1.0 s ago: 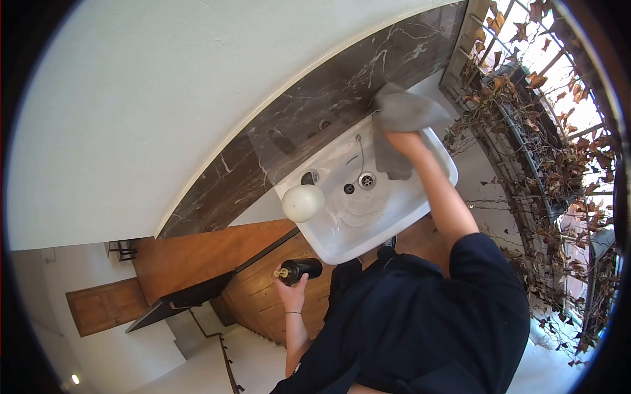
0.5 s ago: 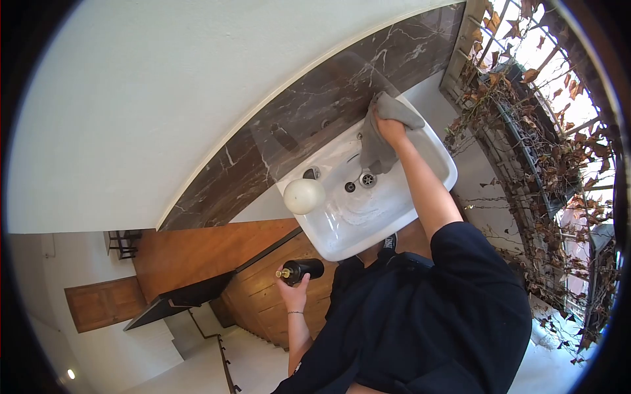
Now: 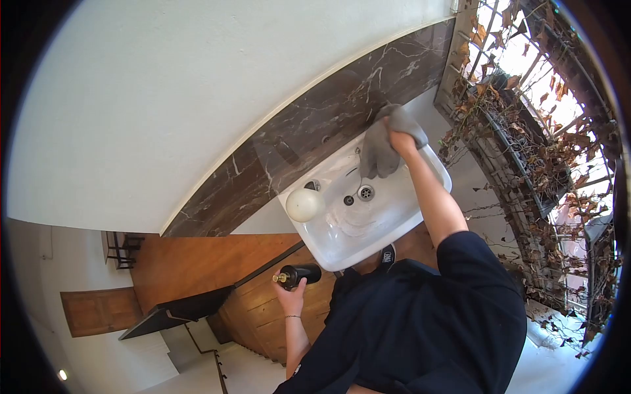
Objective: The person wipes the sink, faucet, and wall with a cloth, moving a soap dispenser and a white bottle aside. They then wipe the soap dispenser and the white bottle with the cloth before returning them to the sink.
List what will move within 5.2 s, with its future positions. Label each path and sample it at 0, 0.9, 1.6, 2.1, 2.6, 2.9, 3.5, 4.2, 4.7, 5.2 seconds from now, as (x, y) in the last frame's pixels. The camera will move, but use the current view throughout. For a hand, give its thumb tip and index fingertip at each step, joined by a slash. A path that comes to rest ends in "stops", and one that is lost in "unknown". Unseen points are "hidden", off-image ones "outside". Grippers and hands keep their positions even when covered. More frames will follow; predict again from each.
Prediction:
gray cloth: (385, 140) (396, 156) (383, 163) (419, 174) (423, 196) (440, 222) (444, 270) (454, 298) (479, 292) (491, 269)
black soap dispenser with gold pump: (298, 276) (302, 281) (301, 285) (301, 283) (303, 287) (301, 274) (311, 276) (410, 246) (540, 114) (540, 139)
left hand: (304, 278)/(280, 269) (308, 282)/(284, 273) (308, 286)/(284, 277) (308, 285)/(284, 276) (310, 288)/(284, 279) (307, 278)/(282, 266) (321, 284)/(295, 259) (427, 264)/(411, 224) (554, 134)/(532, 88) (529, 168)/(529, 137)
right hand: (383, 118)/(394, 113) (384, 149)/(385, 139) (380, 165)/(373, 153) (414, 140)/(417, 129) (428, 172)/(420, 168) (454, 194)/(441, 189) (453, 248)/(450, 246) (459, 282)/(458, 282) (485, 279)/(482, 280) (482, 267)/(483, 260)

